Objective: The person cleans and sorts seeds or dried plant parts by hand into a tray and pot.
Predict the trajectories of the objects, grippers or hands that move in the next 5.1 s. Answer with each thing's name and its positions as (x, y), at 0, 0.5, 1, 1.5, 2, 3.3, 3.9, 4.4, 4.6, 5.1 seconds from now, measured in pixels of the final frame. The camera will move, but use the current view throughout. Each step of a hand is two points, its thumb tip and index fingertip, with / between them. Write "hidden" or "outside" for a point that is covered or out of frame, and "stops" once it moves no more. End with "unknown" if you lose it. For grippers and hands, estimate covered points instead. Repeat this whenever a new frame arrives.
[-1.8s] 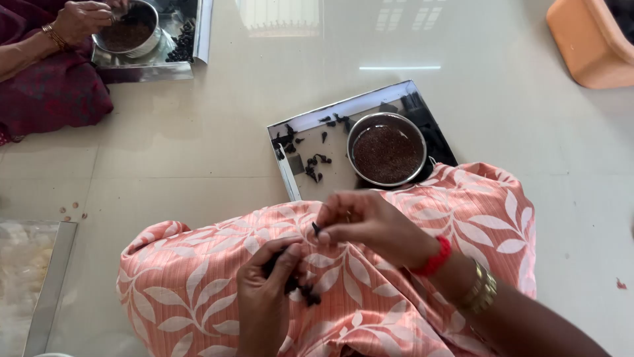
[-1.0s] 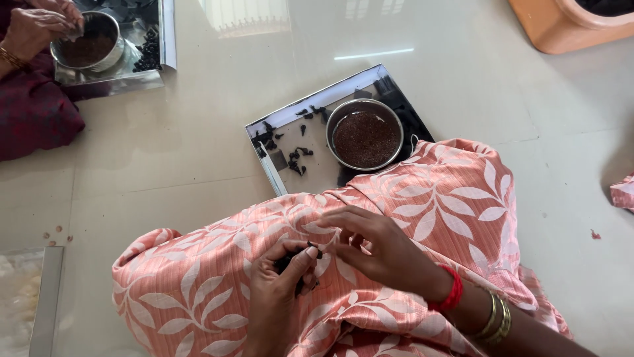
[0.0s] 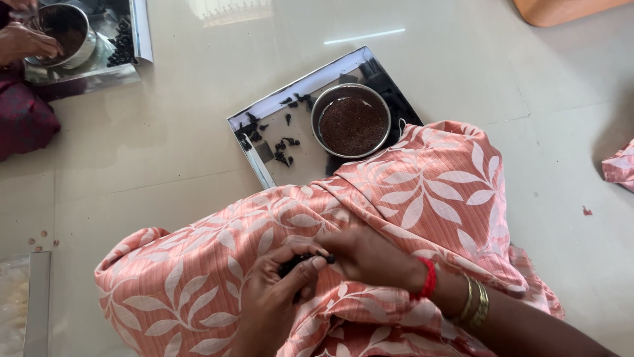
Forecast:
bunch of tied black buds: (294, 268) (287, 263) (289, 269) (284, 265) (305, 276) (295, 278) (283, 275) (297, 282) (298, 281) (282, 275)
small black bud: (327, 258) (312, 249) (321, 251) (312, 248) (327, 267) hidden hidden hidden hidden hidden
left hand: (319, 263)/(324, 260) (306, 252)/(308, 247) (310, 259)/(315, 255) (304, 252)/(303, 248) (318, 262)/(326, 256) (294, 256)/(300, 249) (300, 259)/(308, 252) (307, 253)/(315, 248) (302, 254)/(316, 245) (313, 267)/(309, 264)
right hand: (327, 265)/(315, 258) (349, 251)/(350, 267) (329, 288)/(322, 292) (347, 240)/(344, 250) (342, 232)/(329, 229) (375, 223)/(356, 219) (336, 284)/(315, 259) (329, 258)/(289, 236) (328, 277)/(295, 262) (448, 209)/(435, 210)

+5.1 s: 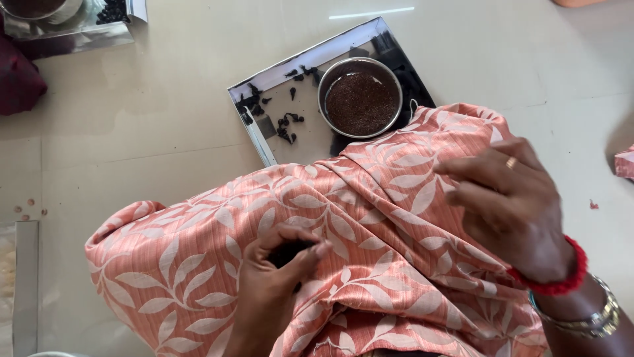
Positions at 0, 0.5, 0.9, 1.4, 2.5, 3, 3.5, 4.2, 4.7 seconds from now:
bunch of tied black buds: (287, 256) (301, 256) (292, 254) (289, 242) (284, 243) (289, 243) (288, 243) (296, 248) (294, 247)
small black bud: (293, 138) (293, 138) (294, 138) (296, 138) (299, 214) (310, 213) (314, 217) (319, 222) (321, 222)
left hand: (321, 249)/(316, 246) (323, 248)/(325, 247) (313, 245)/(317, 245) (307, 227)/(311, 230) (297, 220)/(300, 215) (307, 221)/(312, 215) (309, 223)/(315, 220) (314, 226)/(322, 225) (317, 226)/(325, 220)
right hand: (471, 196)/(458, 198) (331, 139)/(312, 137) (300, 131)/(302, 136) (303, 140)/(298, 138) (314, 221)/(304, 211) (320, 216)/(314, 211) (322, 224)/(316, 217) (330, 225)/(331, 217) (333, 227)/(334, 217)

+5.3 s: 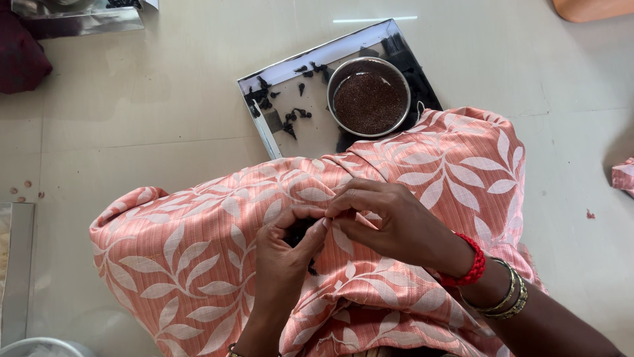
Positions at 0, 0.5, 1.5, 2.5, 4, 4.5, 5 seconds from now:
left hand: (326, 223)/(329, 218) (326, 223)/(332, 218) (323, 224)/(330, 215) (314, 232)/(316, 230) (316, 233)/(316, 229) (311, 229)/(314, 219) (322, 238)/(325, 233)
right hand: (336, 228)/(330, 214) (338, 220)/(334, 202) (333, 227)/(339, 205) (339, 219)/(334, 214) (337, 224)/(327, 227) (333, 258)/(326, 259) (344, 213)/(335, 210)

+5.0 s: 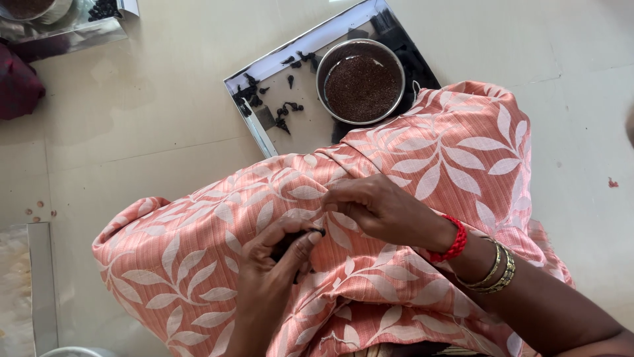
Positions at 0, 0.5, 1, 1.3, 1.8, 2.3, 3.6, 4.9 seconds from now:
bunch of tied black buds: (288, 250) (290, 249) (287, 248) (282, 243) (291, 249) (296, 253) (303, 259) (299, 265)
left hand: (314, 238)/(318, 232) (314, 234)/(319, 225) (316, 238)/(315, 232) (306, 230)/(309, 220) (319, 241)/(320, 234) (315, 238)/(318, 232) (298, 223)/(314, 211) (306, 228)/(314, 222)
right hand: (335, 210)/(325, 208) (326, 250)/(325, 253) (343, 202)/(337, 200) (334, 262)/(332, 266) (345, 201)/(333, 195) (329, 243)/(326, 244) (328, 247)/(297, 255) (319, 229)/(285, 201)

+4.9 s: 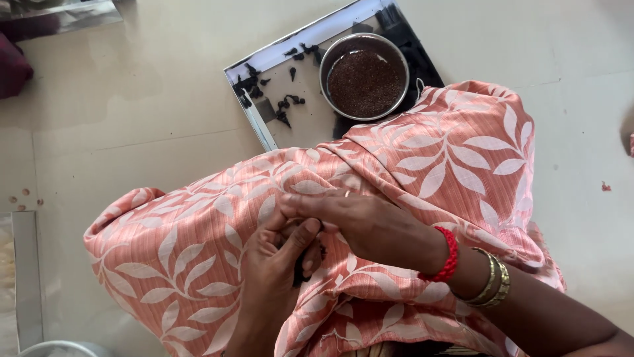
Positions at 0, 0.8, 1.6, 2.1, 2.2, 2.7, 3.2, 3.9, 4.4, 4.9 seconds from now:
bunch of tied black buds: (301, 261) (292, 258) (296, 253) (291, 255) (290, 257) (277, 246) (325, 257) (281, 240) (289, 241) (325, 258)
small black bud: (282, 117) (282, 117) (282, 117) (282, 117) (282, 117) (282, 117) (282, 117) (295, 160) (310, 208) (345, 224)
left hand: (310, 223)/(317, 217) (286, 232)/(291, 225) (310, 229)/(318, 221) (290, 225)/(303, 215) (288, 230)/(297, 222) (302, 231)/(299, 228) (349, 253)/(350, 252) (281, 213)/(290, 210) (304, 218)/(309, 208) (336, 231)/(341, 224)
right hand: (322, 225)/(289, 195) (436, 172)/(412, 173) (335, 199)/(316, 165) (320, 244)/(287, 235) (340, 231)/(312, 217) (470, 165)/(453, 172) (330, 128)/(304, 128) (277, 138)/(271, 134) (325, 214)/(318, 207) (362, 236)/(353, 225)

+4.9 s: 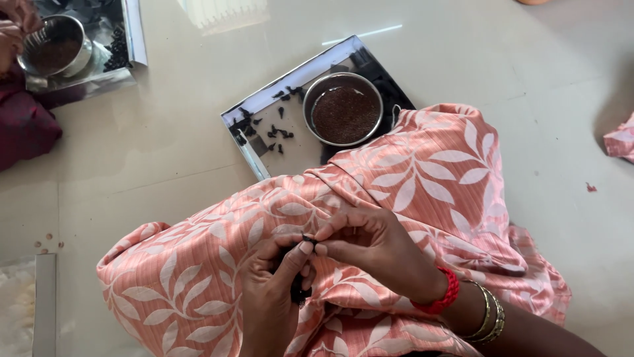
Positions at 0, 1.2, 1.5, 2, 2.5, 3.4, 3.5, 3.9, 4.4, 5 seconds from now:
bunch of tied black buds: (294, 273) (304, 295) (294, 297) (281, 283) (298, 291) (292, 272) (297, 282) (290, 269) (305, 288) (306, 283)
small black bud: (310, 240) (324, 267) (314, 270) (320, 265) (326, 259) (313, 240) (321, 252) (313, 251) (328, 265) hidden
left hand: (303, 247)/(308, 241) (318, 266)/(320, 264) (310, 269)/(309, 269) (300, 265)/(300, 267) (312, 263)/(318, 259) (303, 248)/(308, 246) (309, 257)/(313, 255) (304, 253)/(307, 247) (316, 264)/(320, 256) (314, 254)/(317, 254)
right hand: (325, 249)/(317, 240) (338, 267)/(323, 248) (339, 255)/(321, 234) (332, 262)/(325, 258) (322, 277)/(309, 276) (322, 288)/(311, 291) (326, 262)/(314, 262) (345, 236)/(347, 243) (326, 245)/(321, 245) (340, 224)/(324, 211)

